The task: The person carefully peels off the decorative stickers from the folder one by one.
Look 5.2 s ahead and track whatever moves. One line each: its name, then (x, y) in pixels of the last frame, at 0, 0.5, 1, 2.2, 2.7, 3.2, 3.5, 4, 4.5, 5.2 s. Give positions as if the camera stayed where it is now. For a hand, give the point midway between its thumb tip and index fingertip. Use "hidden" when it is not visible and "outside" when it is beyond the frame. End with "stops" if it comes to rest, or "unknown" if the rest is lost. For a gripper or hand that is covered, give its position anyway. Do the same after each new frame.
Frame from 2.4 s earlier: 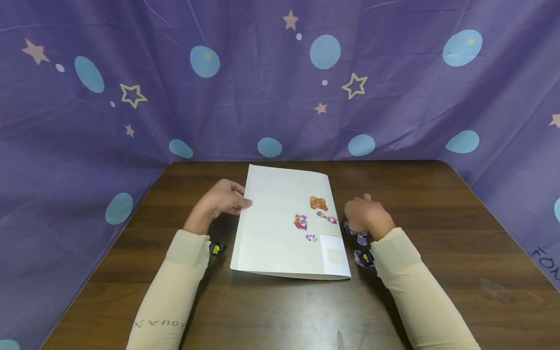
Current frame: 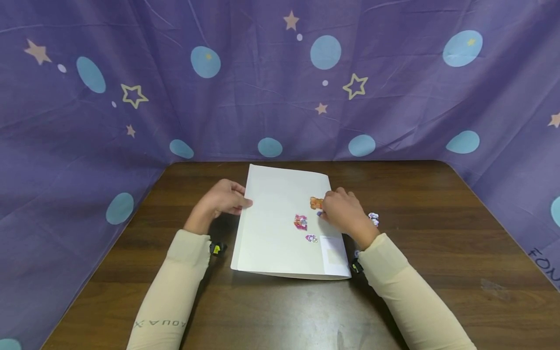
right hand: (318, 215) (318, 214) (323, 219) (328, 218) (332, 218) (342, 215) (347, 216) (343, 219) (346, 217) (349, 217)

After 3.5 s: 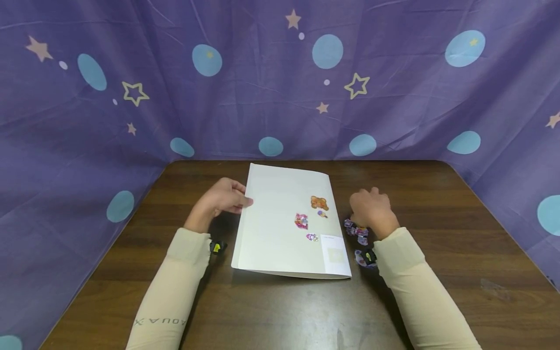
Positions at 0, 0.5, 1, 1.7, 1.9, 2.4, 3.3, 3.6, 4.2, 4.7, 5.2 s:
right hand: (348, 215) (344, 218) (346, 217) (349, 217) (346, 218) (327, 222) (310, 237) stops

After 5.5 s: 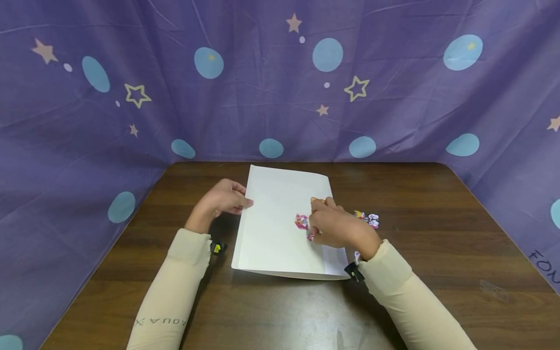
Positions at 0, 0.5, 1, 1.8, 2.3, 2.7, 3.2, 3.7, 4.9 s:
small purple and white sticker: (311, 237) (311, 237) (311, 237) (311, 237) (311, 237) (310, 238) (310, 237) (311, 238) (333, 228)
right hand: (311, 239) (321, 231) (339, 221) (315, 229) (309, 238) (308, 238) (310, 238) (313, 238) (336, 227)

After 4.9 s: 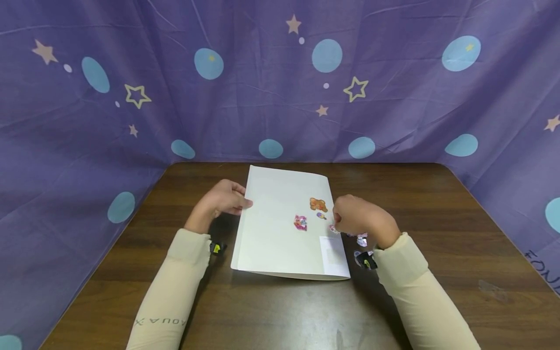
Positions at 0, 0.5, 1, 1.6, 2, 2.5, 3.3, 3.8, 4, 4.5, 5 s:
right hand: (335, 227) (344, 223) (346, 222) (342, 221) (342, 219) (334, 217) (311, 215) (298, 227) (298, 226) (295, 224) (301, 223)

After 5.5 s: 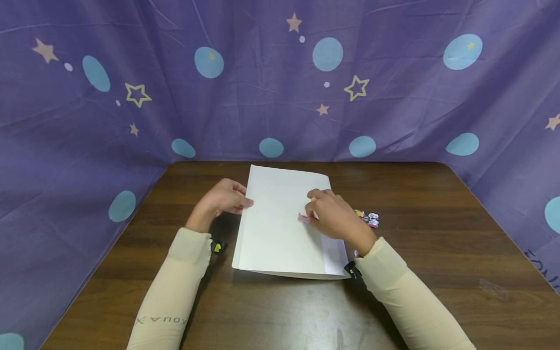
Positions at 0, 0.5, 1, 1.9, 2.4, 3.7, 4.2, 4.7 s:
larger pink character sticker: (304, 218) (308, 214) (317, 203) (354, 206) hidden hidden hidden hidden
right hand: (305, 221) (310, 216) (316, 206) (352, 208) (348, 217) (344, 221) (333, 216) (322, 215)

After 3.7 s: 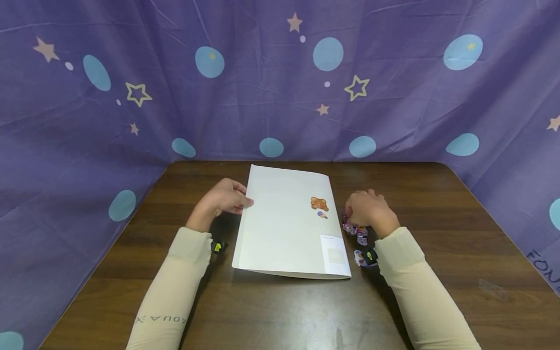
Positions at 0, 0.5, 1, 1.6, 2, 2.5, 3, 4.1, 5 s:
right hand: (343, 221) (333, 216) (322, 215) (317, 218) (318, 219) (318, 217) (318, 219) (316, 214) (314, 214)

